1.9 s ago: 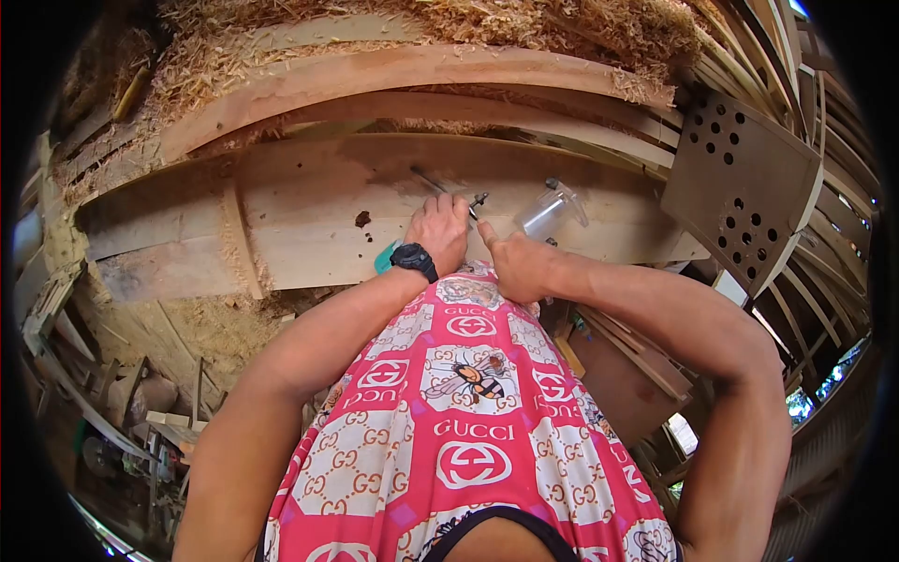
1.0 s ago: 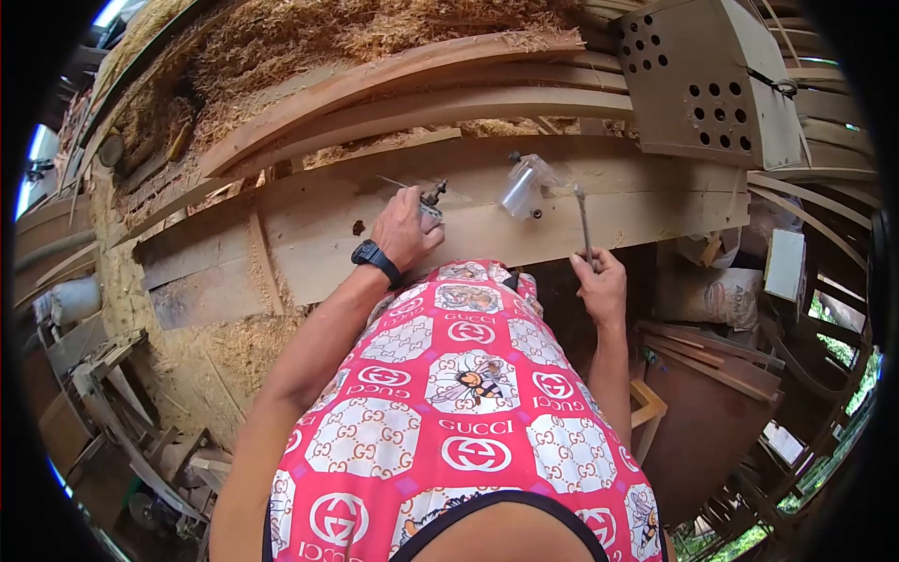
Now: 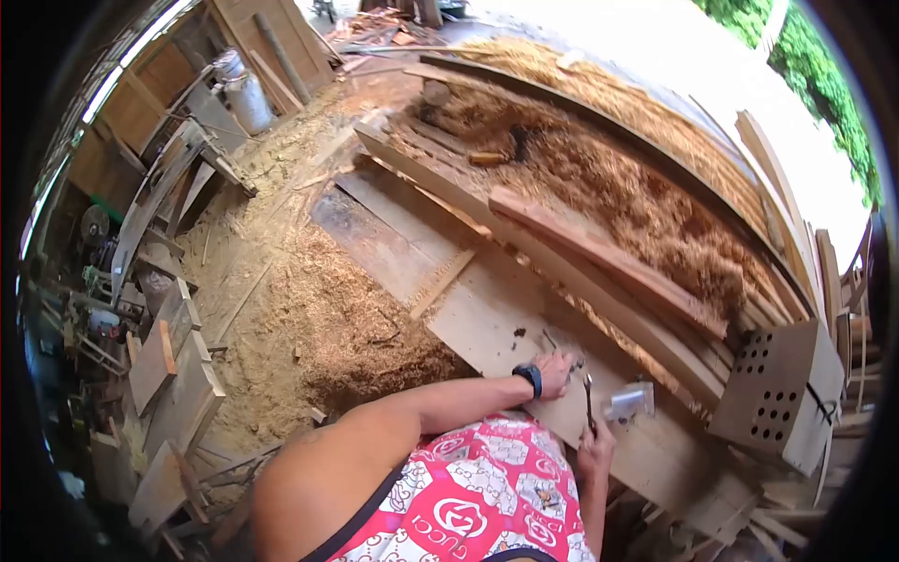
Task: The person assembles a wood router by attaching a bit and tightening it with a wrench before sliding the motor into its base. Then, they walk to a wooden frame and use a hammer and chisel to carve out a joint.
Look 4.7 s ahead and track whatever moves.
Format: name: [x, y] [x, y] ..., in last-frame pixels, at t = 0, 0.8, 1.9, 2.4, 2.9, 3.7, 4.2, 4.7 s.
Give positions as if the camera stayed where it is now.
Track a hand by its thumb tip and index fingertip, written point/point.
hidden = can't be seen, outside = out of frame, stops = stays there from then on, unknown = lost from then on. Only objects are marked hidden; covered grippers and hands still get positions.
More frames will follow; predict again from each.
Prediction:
teal and silver router motor: [556, 371] [558, 380] [526, 389] [524, 390] [521, 388] [527, 381] stops
large dark open-end wrench: [589, 402] [579, 399] [573, 401] [571, 401] [566, 399] [570, 391] stops
left hand: [561, 384]/[564, 360] [558, 393]/[561, 367] [561, 400]/[564, 379] [558, 402]/[562, 382] [553, 399]/[557, 381] [555, 393]/[558, 372] stops
right hand: [589, 427]/[590, 414] [581, 424]/[584, 401] [567, 439]/[573, 411] [562, 443]/[571, 410] [560, 446]/[567, 409] [561, 440]/[572, 396] stops

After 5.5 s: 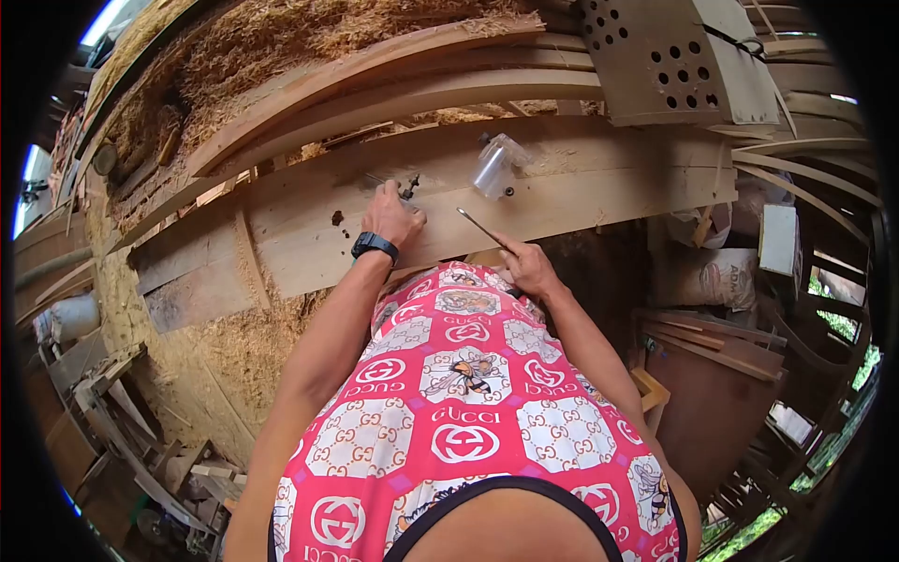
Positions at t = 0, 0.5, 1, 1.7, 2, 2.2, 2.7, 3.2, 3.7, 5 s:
teal and silver router motor: [402, 208] [400, 210] [446, 236] [493, 331] [444, 363] [432, 370] [442, 384] [442, 426] [501, 422] [531, 398]
clear plastic router base: [499, 166] [499, 166] [499, 166] [499, 166] [499, 166] [499, 166] [499, 166] [499, 166] [470, 177] [411, 324]
large dark open-end wrench: [482, 229] [566, 190] [558, 170] [558, 170] [576, 178] [600, 193] [635, 201] [666, 256] stops
small thin metal wrench: hidden hidden [411, 191] [525, 173] [559, 170] [575, 177] hidden hidden hidden hidden
left hand: [418, 213]/[399, 190] [415, 217]/[384, 166] [465, 252]/[425, 194] [503, 311]/[456, 291] [403, 345]/[401, 326] [395, 374]/[412, 338] [405, 394]/[425, 351] [419, 447]/[412, 399] [489, 438]/[491, 400] [541, 405]/[500, 372]
right hand: [504, 254]/[497, 231] [571, 211]/[575, 199] [531, 193]/[522, 185] [568, 200]/[572, 180] [576, 203]/[570, 202] [589, 213]/[583, 209] [624, 208]/[626, 197] [554, 169]/[545, 136] [501, 169]/[450, 165] [410, 323]/[376, 318]

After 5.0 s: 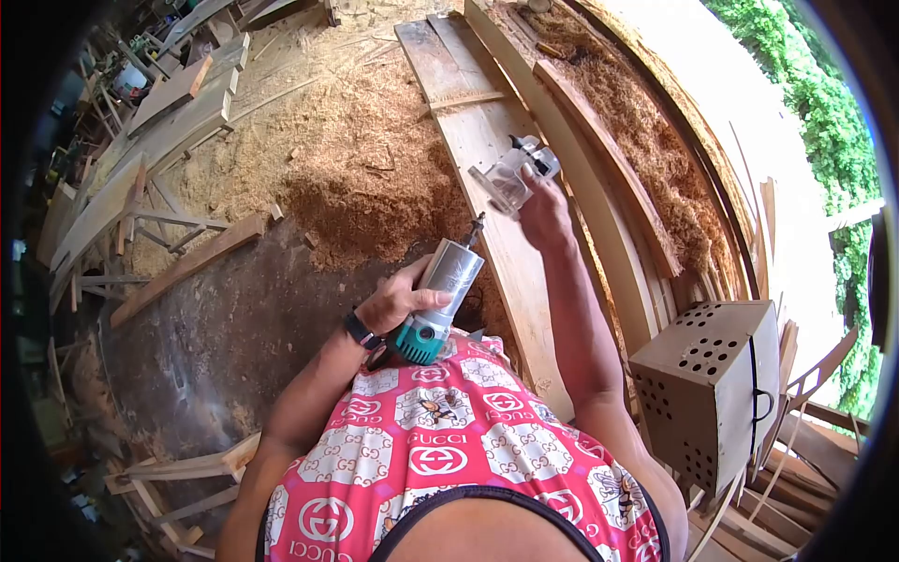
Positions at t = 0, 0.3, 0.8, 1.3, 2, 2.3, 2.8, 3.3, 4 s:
teal and silver router motor: [437, 298] [439, 299] [437, 299] [428, 310] [425, 296] [432, 300] [470, 327] [456, 328] [440, 326]
clear plastic router base: [514, 176] [516, 191] [476, 216] [449, 255] [447, 248] [453, 259] [503, 290] [479, 287] [461, 272]
left hand: [447, 296]/[457, 264] [447, 297]/[457, 263] [445, 294]/[456, 266] [439, 290]/[455, 270] [417, 294]/[439, 285] [413, 308]/[452, 287] [453, 322]/[484, 309] [435, 305]/[472, 302] [418, 309]/[455, 291]
right hand: [527, 167]/[509, 157] [524, 208]/[512, 161] [486, 227]/[450, 214] [459, 260]/[431, 246] [473, 288]/[454, 251] [502, 293]/[515, 250] [474, 340]/[508, 278] [458, 336]/[492, 274] [446, 329]/[471, 262]

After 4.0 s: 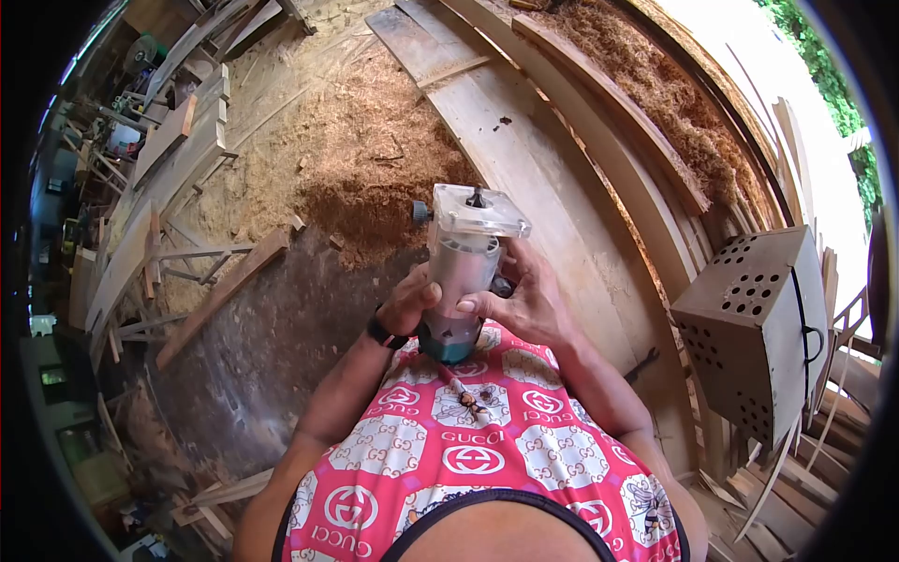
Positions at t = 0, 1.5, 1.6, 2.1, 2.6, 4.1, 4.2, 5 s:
teal and silver router motor: [458, 302] [335, 344] [319, 352] [283, 383] [275, 431] [309, 410] stops
clear plastic router base: [471, 242] [293, 300] [274, 317] [242, 341] [227, 410] [260, 390] stops
left hand: [431, 288]/[472, 263] [297, 331]/[318, 311] [283, 343]/[293, 322] [249, 373]/[255, 357] [244, 432]/[239, 414] [276, 419]/[271, 388] stops
right hand: [462, 304]/[478, 230] [323, 288]/[328, 281] [302, 316]/[299, 303] [266, 325]/[274, 331] [241, 394]/[252, 397] [283, 369]/[285, 365] [284, 368]/[287, 363] [276, 370]/[287, 377]

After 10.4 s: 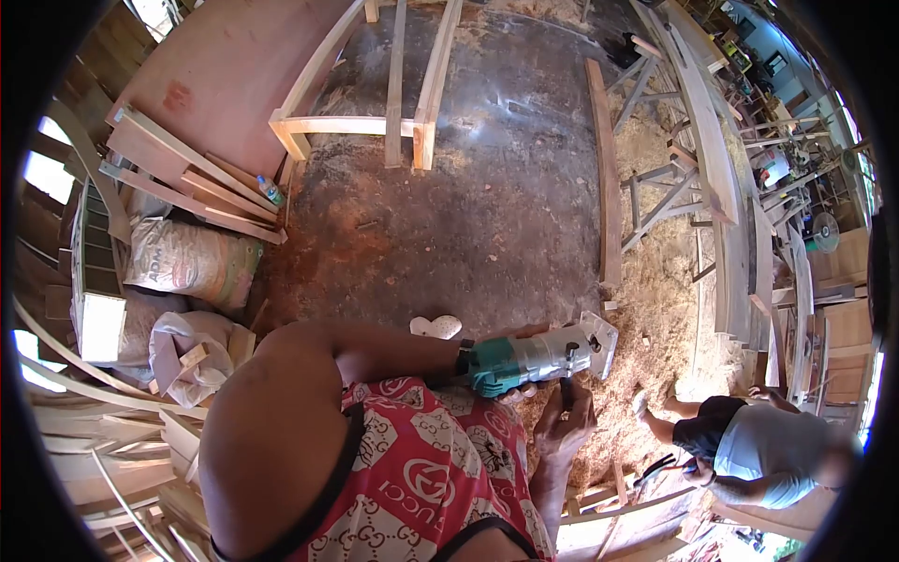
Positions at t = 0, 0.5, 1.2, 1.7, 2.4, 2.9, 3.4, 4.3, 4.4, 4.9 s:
teal and silver router motor: [520, 361] [523, 367] [525, 373] [511, 339] [493, 148] [495, 119] [494, 116] [491, 119] [491, 126] [467, 208]
clear plastic router base: [577, 350] [581, 358] [586, 362] [566, 321] [537, 133] [532, 111] [533, 106] [532, 111] [532, 114] [516, 195]
left hand: [543, 320]/[561, 376] [547, 329]/[568, 375] [549, 332]/[572, 373] [534, 303]/[562, 336] [506, 132]/[531, 134] [501, 109]/[525, 110] [501, 111]/[524, 102] [502, 110]/[521, 108] [502, 116]/[520, 117] [489, 194]/[492, 209]
right hand: [566, 389]/[570, 379] [564, 400]/[556, 396] [576, 408]/[561, 402] [561, 359]/[561, 355] [539, 147]/[531, 153] [533, 126]/[533, 127] [530, 117]/[530, 126] [529, 130]/[527, 134] [532, 130]/[530, 133] [509, 209]/[514, 208]

